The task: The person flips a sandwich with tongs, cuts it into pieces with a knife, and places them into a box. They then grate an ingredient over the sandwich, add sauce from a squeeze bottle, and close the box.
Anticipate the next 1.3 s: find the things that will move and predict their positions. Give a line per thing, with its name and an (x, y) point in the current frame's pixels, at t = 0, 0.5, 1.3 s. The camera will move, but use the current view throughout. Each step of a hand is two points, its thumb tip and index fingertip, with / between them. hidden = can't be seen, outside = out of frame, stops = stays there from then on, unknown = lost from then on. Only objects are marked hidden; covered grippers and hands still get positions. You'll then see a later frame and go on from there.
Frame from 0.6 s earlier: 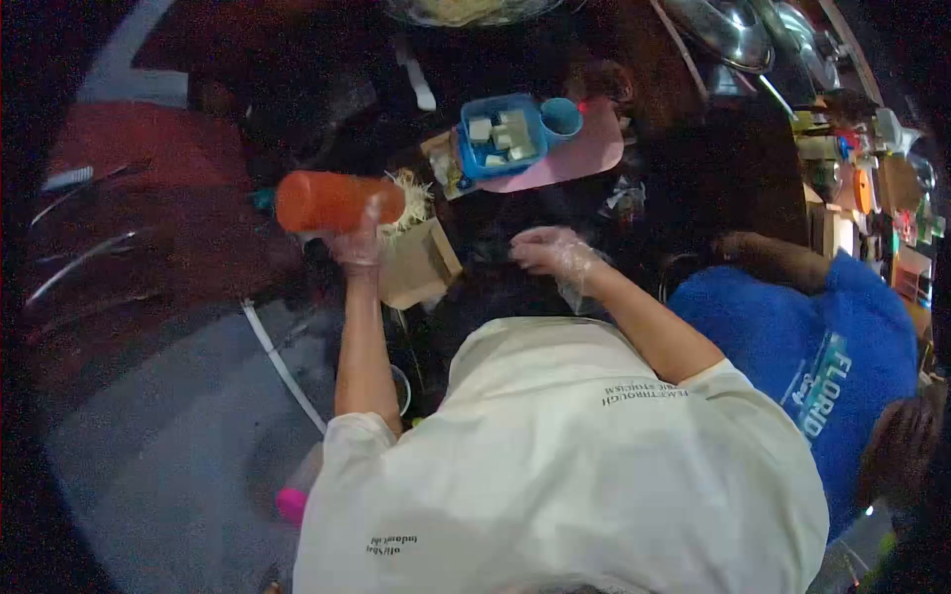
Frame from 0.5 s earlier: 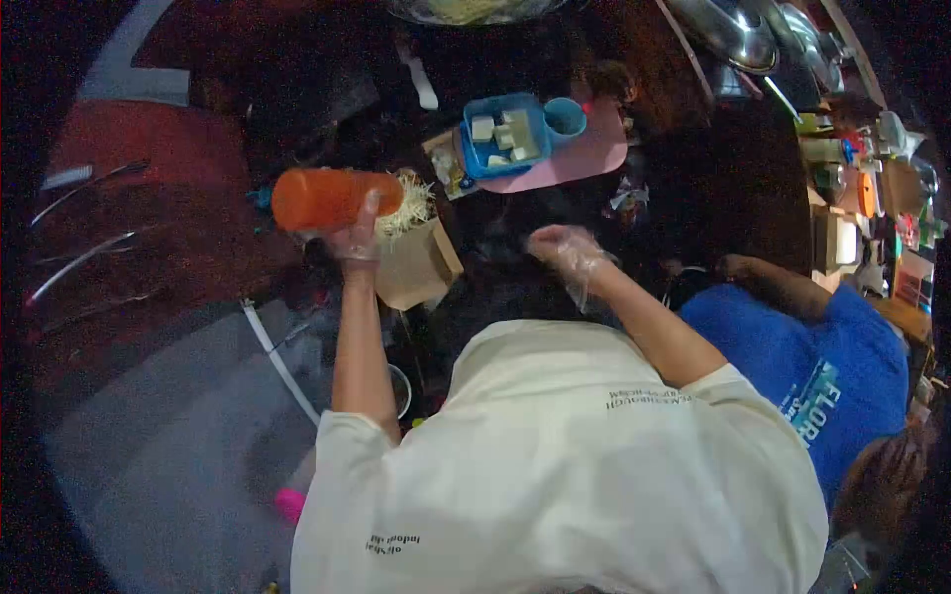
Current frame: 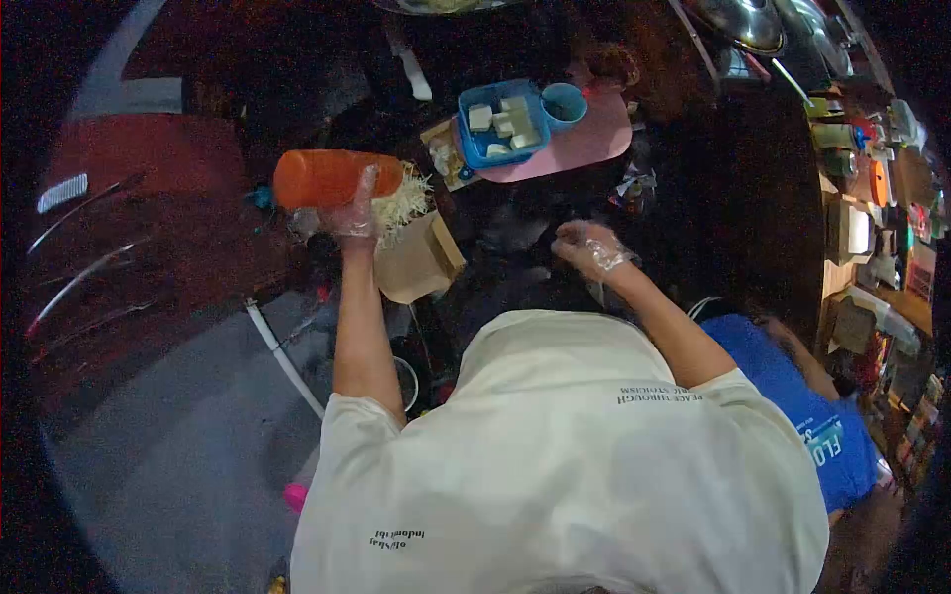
orange sauce squeeze bottle: (337, 178) (314, 218) (342, 189)
left hand: (370, 170)/(343, 162) (372, 203)/(328, 183) (379, 182)/(346, 174)
right hand: (557, 248)/(561, 233) (583, 247)/(589, 232) (611, 255)/(620, 234)

